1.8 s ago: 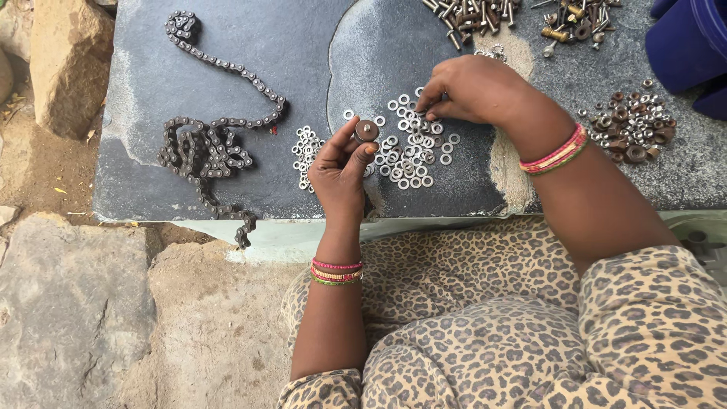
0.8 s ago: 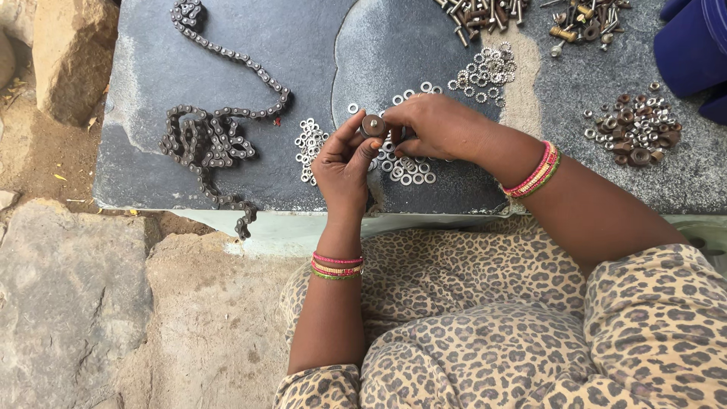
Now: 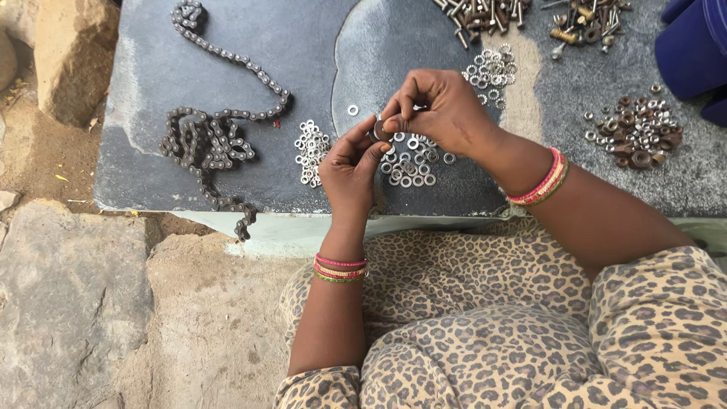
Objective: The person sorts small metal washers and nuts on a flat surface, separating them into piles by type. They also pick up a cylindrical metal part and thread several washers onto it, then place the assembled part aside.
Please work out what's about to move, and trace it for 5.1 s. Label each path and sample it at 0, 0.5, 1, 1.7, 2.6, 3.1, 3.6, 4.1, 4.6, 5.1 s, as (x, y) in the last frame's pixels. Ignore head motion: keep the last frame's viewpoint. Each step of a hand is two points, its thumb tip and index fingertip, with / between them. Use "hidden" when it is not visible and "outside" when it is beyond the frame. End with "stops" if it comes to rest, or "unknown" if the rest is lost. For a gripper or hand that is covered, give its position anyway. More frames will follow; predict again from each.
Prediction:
bolt with stacked rusty washers: (382, 131) (378, 129) (342, 127) (364, 128) (381, 141) (378, 156) (381, 159) (377, 155) (381, 154) (397, 159)
small metal washer: (385, 125) (380, 125) (339, 124) (362, 125) hidden hidden hidden hidden hidden hidden
left hand: (385, 144)/(372, 119) (385, 143)/(368, 118) (340, 139)/(344, 118) (369, 141)/(360, 115) (384, 155)/(373, 130) (392, 172)/(367, 131) (402, 177)/(372, 145) (385, 173)/(366, 146) (384, 169)/(352, 126) (409, 172)/(396, 142)
right hand: (389, 124)/(408, 116) (437, 134)/(435, 121) (460, 141)/(446, 134) (451, 146)/(448, 136) (396, 139)/(379, 133) (388, 159)/(384, 142) (393, 158)/(386, 146) (392, 138)/(375, 114) (393, 152)/(374, 123) (404, 148)/(394, 115)

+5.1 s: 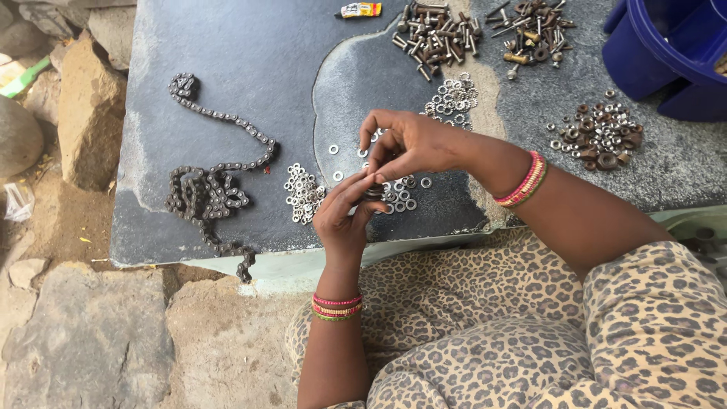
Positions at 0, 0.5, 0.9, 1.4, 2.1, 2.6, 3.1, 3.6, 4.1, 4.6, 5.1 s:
bolt with stacked rusty washers: (374, 190) (404, 184) (433, 179) (411, 190) (402, 182) (403, 182) (401, 179) (408, 175) (395, 177) (388, 174) (390, 174)
small silver nut: hidden hidden hidden (429, 174) (410, 177) (409, 178) (406, 174) (405, 174) (404, 174) hidden hidden
left hand: (388, 201)/(370, 175) (423, 193)/(398, 174) (426, 191)/(426, 163) (389, 197)/(410, 177) (380, 193)/(401, 168) (385, 187)/(405, 170) (380, 186)/(399, 167) (399, 184)/(404, 163) (375, 175)/(402, 164) (371, 174)/(392, 164) (379, 178)/(388, 164)
right hand: (377, 180)/(365, 151) (434, 147)/(429, 131) (543, 126)/(536, 112) (443, 176)/(462, 162) (426, 180)/(411, 167) (415, 185)/(420, 168) (413, 182)/(405, 164) (403, 156)/(416, 160) (409, 168)/(405, 161) (405, 172)/(397, 157) (400, 169)/(400, 160)

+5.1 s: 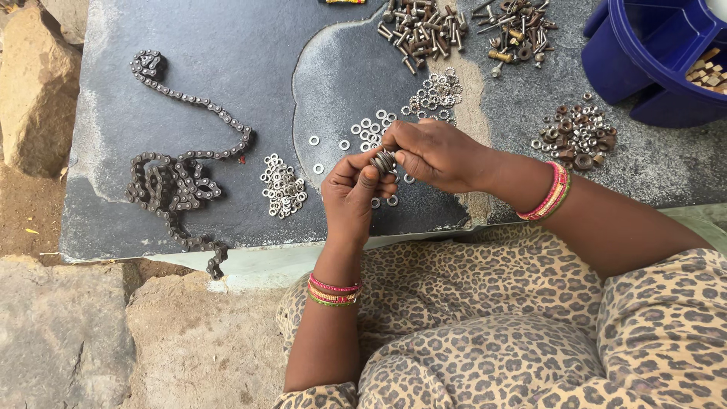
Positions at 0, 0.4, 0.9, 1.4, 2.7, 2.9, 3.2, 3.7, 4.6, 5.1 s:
bolt with stacked rusty washers: (384, 162) (353, 127) (316, 83) stops
thin metal bolt: hidden hidden hidden hidden (293, 153) (292, 152) (295, 150) (297, 149) (297, 158) (325, 142)
left hand: (372, 167)/(380, 154) (347, 109)/(330, 108) (295, 98)/(284, 72) (383, 154)/(344, 119) (296, 155)/(314, 148) (297, 155)/(314, 147) (300, 153)/(316, 145) (298, 150)/(316, 143) (302, 156)/(295, 138) (326, 152)/(319, 140)
right hand: (394, 158)/(394, 150) (455, 54)/(454, 45) (452, 55)/(456, 52) (436, 70)/(437, 67) (371, 179)/(350, 132) (377, 220)/(340, 147) (353, 201)/(334, 157) (359, 197)/(349, 148) (377, 193)/(371, 179) (397, 185)/(361, 138)

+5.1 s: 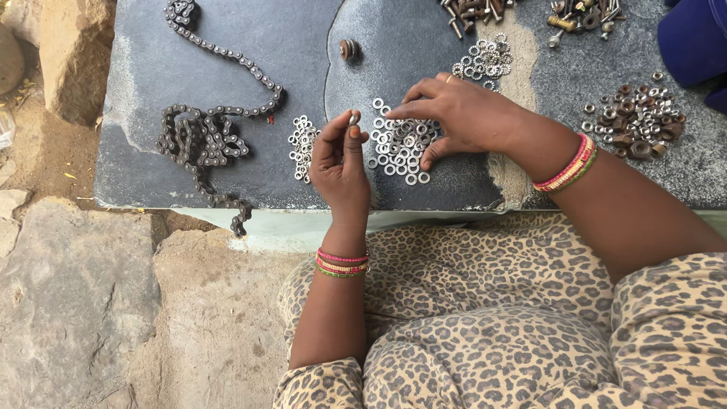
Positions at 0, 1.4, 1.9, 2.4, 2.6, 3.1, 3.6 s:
thin metal bolt: (353, 119) (383, 126) (400, 120) (393, 124) (396, 123) (401, 126) (391, 129)
steel ring washer: hidden (416, 106) (408, 107) (410, 101) (398, 120) (404, 124) hidden
left hand: (353, 130)/(347, 117) (389, 130)/(384, 117) (399, 135)/(393, 121) (394, 137)/(389, 129) (396, 138)/(391, 131) (405, 143)/(394, 127) (400, 140)/(385, 128)
right hand: (425, 170)/(391, 117) (420, 108)/(414, 102) (408, 107)/(403, 103) (414, 102)/(397, 100) (412, 112)/(403, 102) (412, 126)/(394, 114) (432, 144)/(428, 133)

